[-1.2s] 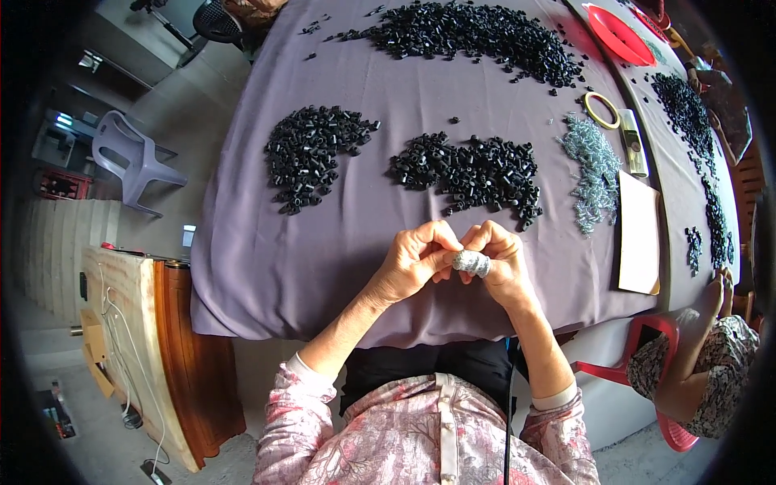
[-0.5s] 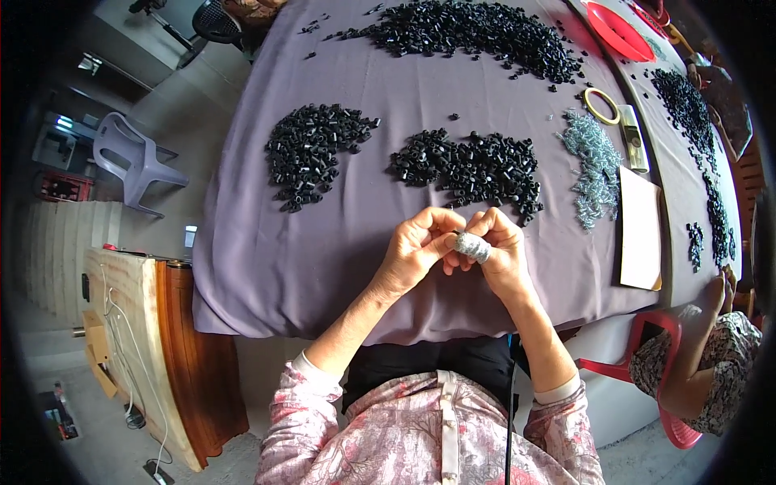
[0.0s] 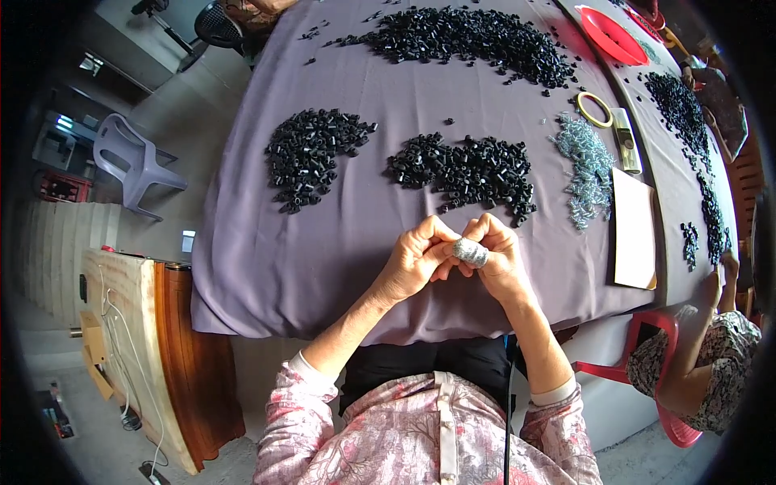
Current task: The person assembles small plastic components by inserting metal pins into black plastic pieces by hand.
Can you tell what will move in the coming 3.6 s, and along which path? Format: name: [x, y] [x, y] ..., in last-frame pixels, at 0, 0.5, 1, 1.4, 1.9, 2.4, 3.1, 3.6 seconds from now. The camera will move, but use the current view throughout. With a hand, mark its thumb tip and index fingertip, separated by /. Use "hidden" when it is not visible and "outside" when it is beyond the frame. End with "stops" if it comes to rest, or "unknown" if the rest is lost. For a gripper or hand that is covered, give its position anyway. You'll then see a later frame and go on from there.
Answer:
left hand: [457, 243]/[455, 245] [458, 235]/[457, 237] [456, 242]/[456, 243] [460, 247]/[459, 249] [457, 244]/[457, 233] [456, 232]/[460, 229] [448, 227]/[459, 231] [453, 233]/[456, 237]
right hand: [460, 244]/[474, 246] [467, 235]/[477, 239] [466, 241]/[475, 244] [464, 246]/[477, 248] [457, 251]/[473, 249] [454, 259]/[451, 237] stops

